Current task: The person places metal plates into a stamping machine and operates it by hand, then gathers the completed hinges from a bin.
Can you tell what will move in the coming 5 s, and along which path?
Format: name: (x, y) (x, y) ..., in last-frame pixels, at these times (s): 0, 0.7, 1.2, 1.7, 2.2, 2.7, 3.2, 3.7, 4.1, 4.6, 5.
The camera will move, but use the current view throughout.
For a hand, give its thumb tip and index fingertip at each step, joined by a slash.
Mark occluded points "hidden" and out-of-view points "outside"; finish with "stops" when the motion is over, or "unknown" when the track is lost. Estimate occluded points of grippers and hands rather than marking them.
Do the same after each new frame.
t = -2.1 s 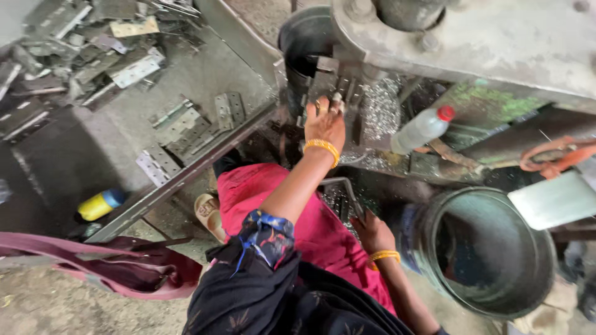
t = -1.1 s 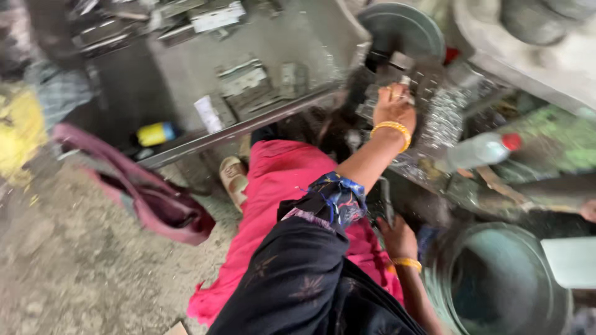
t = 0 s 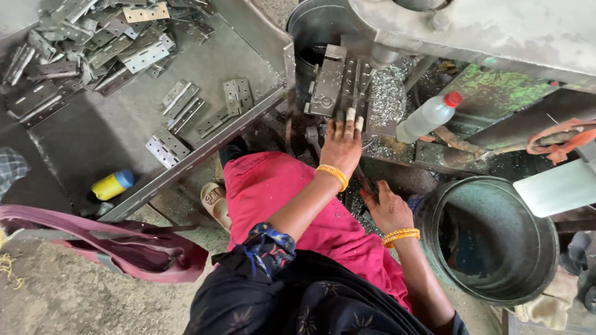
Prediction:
bent metal press lever: (363, 181) (362, 184) (365, 177) (365, 177) (360, 188) (369, 168) (366, 171) (360, 188) (359, 185) (363, 187) (365, 186)
perforated steel hinge: (357, 75) (364, 62) (365, 58) (364, 54) hidden hidden hidden hidden hidden hidden hidden
perforated steel hinge: (350, 108) (355, 97) (357, 93) (358, 87) (359, 72) (365, 115) (358, 97) (352, 102) (353, 91) (364, 83) (368, 74)
left hand: (357, 136)/(359, 117) (354, 125)/(348, 107) (345, 112)/(347, 96) (348, 106)/(349, 93) (351, 96)/(352, 78) (348, 134)/(354, 117) (354, 118)/(353, 109) (350, 126)/(344, 111) (348, 112)/(349, 93) (349, 110)/(350, 92) (355, 101)/(356, 83)
right hand: (363, 190)/(381, 181) (361, 201)/(372, 201) (365, 194)/(380, 194) (368, 199)/(383, 200) (360, 204)/(373, 205) (366, 187)/(384, 186) (365, 189)/(380, 186) (359, 206)/(370, 208) (363, 204)/(374, 203) (361, 206)/(373, 205) (361, 208)/(374, 209)

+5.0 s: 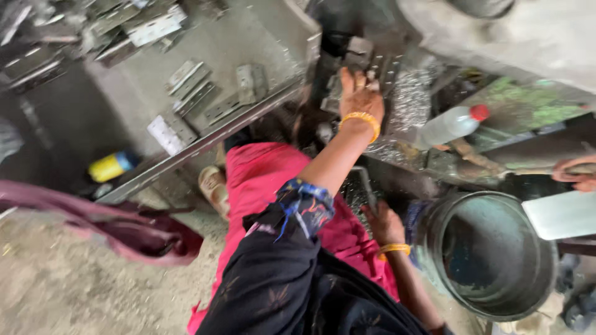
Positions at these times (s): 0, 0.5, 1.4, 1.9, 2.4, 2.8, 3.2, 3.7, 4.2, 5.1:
bent metal press lever: (368, 187) (366, 184) (366, 178) (360, 191) (360, 186) (364, 185) (360, 181) (367, 178) (361, 173) (373, 174)
perforated steel hinge: (384, 73) (368, 83) (368, 83) (376, 66) (377, 54) hidden hidden hidden hidden hidden
perforated steel hinge: (251, 83) (227, 74) (366, 111) (366, 98) (367, 87) (371, 81) (374, 69) (378, 71) (387, 77) (371, 119)
left hand: (366, 100)/(369, 81) (250, 85)/(229, 70) (361, 143)/(369, 117) (358, 127)/(355, 104) (354, 114)/(354, 102) (354, 108)/(362, 89) (359, 96)/(364, 78) (360, 91)/(366, 72) (374, 105)/(377, 91) (364, 138)/(353, 120)
right hand: (363, 209)/(376, 211) (368, 206)/(380, 203) (368, 199)/(382, 195) (359, 209)/(372, 209) (362, 205)/(370, 205) (364, 204)/(376, 207) (361, 203)/(374, 207) (367, 201)/(380, 201) (365, 195)/(378, 188) (372, 193)/(391, 190)

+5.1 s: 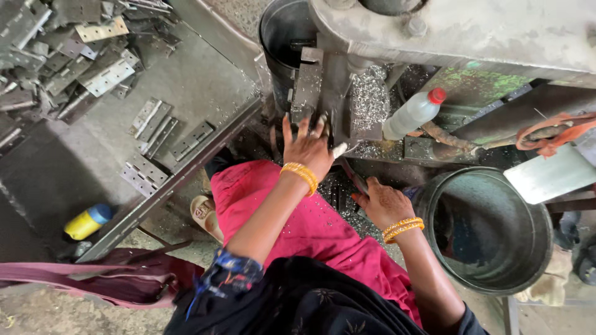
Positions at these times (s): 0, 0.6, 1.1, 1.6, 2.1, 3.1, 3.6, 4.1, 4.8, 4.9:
bent metal press lever: (352, 175) (350, 177) (347, 187) (348, 192) (348, 192) (349, 179) (348, 181) (352, 182) (352, 183) (350, 176)
perforated steel hinge: (333, 126) (332, 107) (331, 96) (332, 87) (336, 82) stops
perforated steel hinge: (159, 136) (159, 136) (159, 136) (159, 136) (159, 136) (132, 127) (212, 35) (256, 48) (331, 121) (330, 119)
left hand: (335, 144)/(323, 127) (333, 123)/(322, 108) (323, 120)/(323, 106) (322, 110)/(324, 94) (331, 111)/(327, 98) (154, 132)/(151, 122) (239, 62)/(229, 40) (260, 71)/(269, 44) (343, 151)/(338, 117) (341, 149)/(330, 116)
right hand: (354, 194)/(372, 187) (355, 201)/(370, 195) (352, 206)/(364, 205) (349, 212)/(361, 212) (350, 218)/(363, 217) (362, 191)/(369, 179) (358, 195)/(366, 187) (359, 198)/(367, 191) (355, 201)/(370, 187) (353, 200)/(373, 185)

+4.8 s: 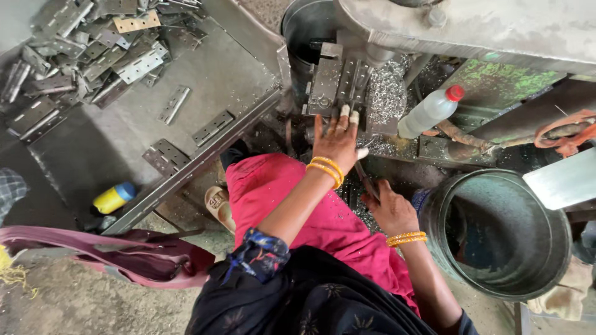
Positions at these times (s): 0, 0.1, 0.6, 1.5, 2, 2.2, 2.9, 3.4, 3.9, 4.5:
perforated steel hinge: (355, 77) (355, 77) (356, 68) (354, 61) hidden hidden hidden hidden hidden hidden
perforated steel hinge: (348, 110) (347, 109) (347, 101) (345, 88) (353, 78) (353, 77) (355, 83) (347, 102) (349, 97) (350, 92)
left hand: (358, 145)/(354, 112) (355, 143)/(346, 111) (346, 126)/(344, 103) (345, 106)/(346, 91) (343, 101)/(351, 79) (341, 100)/(345, 85) (363, 118)/(360, 114) (351, 124)/(341, 102) (344, 120)/(341, 105) (344, 110)/(344, 101)
right hand: (366, 194)/(382, 183) (365, 194)/(385, 181) (367, 203)/(380, 200) (368, 204)/(381, 204) (363, 207)/(375, 209) (363, 206)/(375, 208) (366, 197)/(380, 196) (367, 197)/(384, 197) (365, 201)/(379, 204) (367, 206)/(380, 208)

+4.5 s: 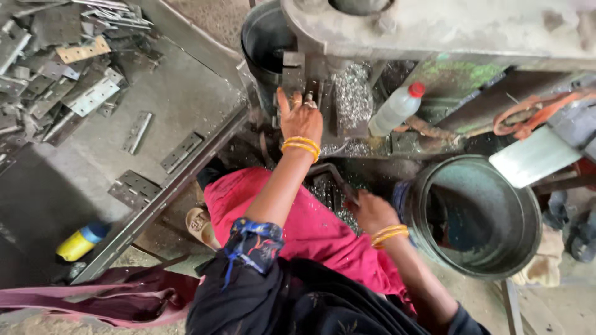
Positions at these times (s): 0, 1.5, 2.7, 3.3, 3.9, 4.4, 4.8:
perforated steel hinge: (314, 93) (318, 78) (318, 78) (315, 65) (317, 59) hidden hidden
perforated steel hinge: (182, 152) (172, 152) (314, 112) (310, 102) (310, 96) (309, 88) (308, 81)
left hand: (310, 112)/(310, 101) (185, 151)/(182, 138) (316, 132)/(309, 124) (311, 123)/(308, 117) (310, 112)/(309, 104) (307, 106)/(307, 96) (304, 105)/(301, 96)
right hand: (348, 202)/(361, 202) (326, 193)/(337, 169) (349, 196)/(363, 187) (348, 200)/(361, 197) (345, 208)/(360, 204) (348, 201)/(363, 195) (342, 206)/(357, 204)

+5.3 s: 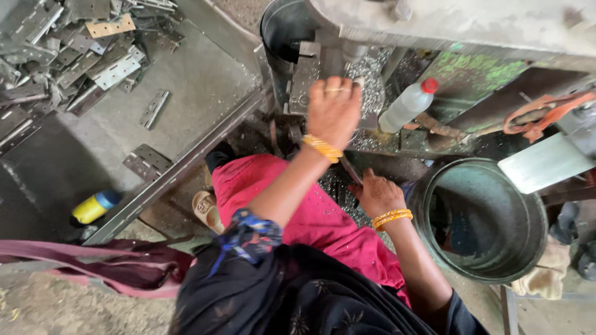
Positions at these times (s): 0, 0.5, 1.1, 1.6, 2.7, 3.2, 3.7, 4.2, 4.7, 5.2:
bent metal press lever: (349, 168) (355, 163) (352, 171) (351, 180) (360, 180) (344, 168) (369, 177) (356, 167) (348, 176) (349, 174)
perforated steel hinge: (333, 76) (333, 105) (329, 97) (333, 80) (334, 72) (334, 72) (334, 72) (334, 72) (332, 50) (332, 56)
folded steel hinge: (155, 109) (155, 109) (155, 109) (155, 109) (155, 109) (160, 111) (302, 142) (332, 107) (328, 86) (326, 91)
left hand: (351, 107)/(350, 96) (328, 123)/(326, 115) (327, 120)/(324, 114) (328, 103)/(326, 93) (296, 108)/(292, 96) (174, 115)/(167, 99) (310, 151)/(308, 137) (334, 131)/(326, 111) (327, 119)/(323, 112) (323, 117)/(321, 114)
right hand: (352, 186)/(369, 178) (355, 182)/(376, 175) (354, 195)/(368, 191) (352, 200)/(364, 195) (364, 192)/(378, 180) (346, 178)/(356, 163) (316, 165)/(317, 145) (359, 185)/(372, 167) (354, 195)/(366, 195) (355, 195)/(370, 197)

